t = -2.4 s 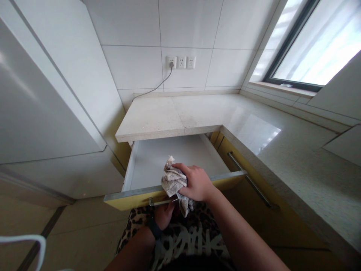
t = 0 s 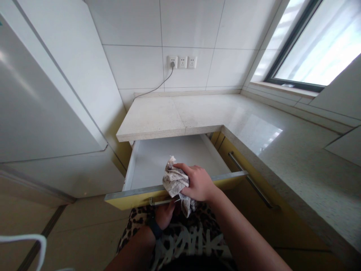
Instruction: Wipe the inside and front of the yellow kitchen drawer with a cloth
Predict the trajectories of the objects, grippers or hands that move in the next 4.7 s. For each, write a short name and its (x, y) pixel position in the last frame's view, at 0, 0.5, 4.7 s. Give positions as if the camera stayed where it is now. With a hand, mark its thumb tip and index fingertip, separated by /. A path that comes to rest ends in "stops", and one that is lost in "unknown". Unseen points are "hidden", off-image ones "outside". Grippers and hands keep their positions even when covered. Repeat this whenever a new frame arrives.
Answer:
patterned beige cloth: (177, 184) (223, 171) (201, 175)
right hand: (178, 188)/(175, 167) (225, 175)/(218, 158) (195, 166)/(189, 165)

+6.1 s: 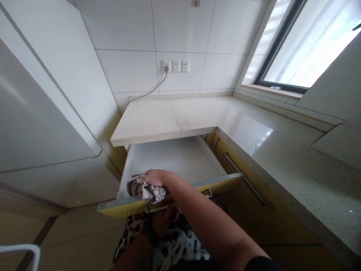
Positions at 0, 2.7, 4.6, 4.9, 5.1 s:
patterned beige cloth: hidden (202, 177) (141, 164) (142, 165) (130, 158)
yellow kitchen drawer: (169, 173) (167, 179) hidden (179, 178) (179, 176)
left hand: (170, 201)/(177, 219) (170, 199)/(172, 196) unknown

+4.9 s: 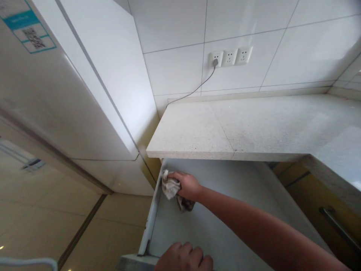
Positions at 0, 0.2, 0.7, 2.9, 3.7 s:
patterned beige cloth: (175, 190) (163, 177) (140, 236) (346, 226) (318, 203)
yellow kitchen drawer: (226, 227) (226, 225) (227, 225) (216, 223) (216, 223)
left hand: (201, 268)/(200, 265) outside/(201, 264) outside/(203, 264) (315, 199)/(336, 211) (314, 211)/(315, 196)
right hand: (174, 190)/(168, 178) (166, 182)/(159, 168) (140, 258)/(125, 243) (358, 208)/(326, 178) outside

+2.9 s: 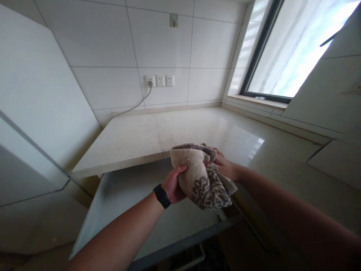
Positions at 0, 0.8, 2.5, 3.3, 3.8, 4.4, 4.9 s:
patterned beige cloth: (201, 176) (209, 170) hidden (167, 263) (165, 257) (165, 255) (154, 266)
left hand: (187, 166)/(200, 170) (207, 176)/(208, 167) unknown
right hand: (203, 165)/(198, 154) (215, 151)/(212, 150) (212, 157)/(208, 157) (212, 160)/(208, 160) (210, 163)/(206, 163) outside/(147, 231) unknown

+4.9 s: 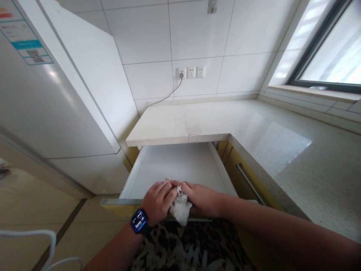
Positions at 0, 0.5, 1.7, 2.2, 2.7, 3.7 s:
patterned beige cloth: (180, 205) (183, 190) (107, 166) (101, 173) (154, 168) (160, 151)
yellow kitchen drawer: (178, 181) (180, 173) (182, 162) (182, 162) (180, 164) (181, 147)
left hand: (174, 195)/(177, 191) (178, 183)/(181, 180) (110, 169)/(89, 174) (108, 170)/(91, 172) (160, 172)/(154, 165) (159, 147)/(156, 139)

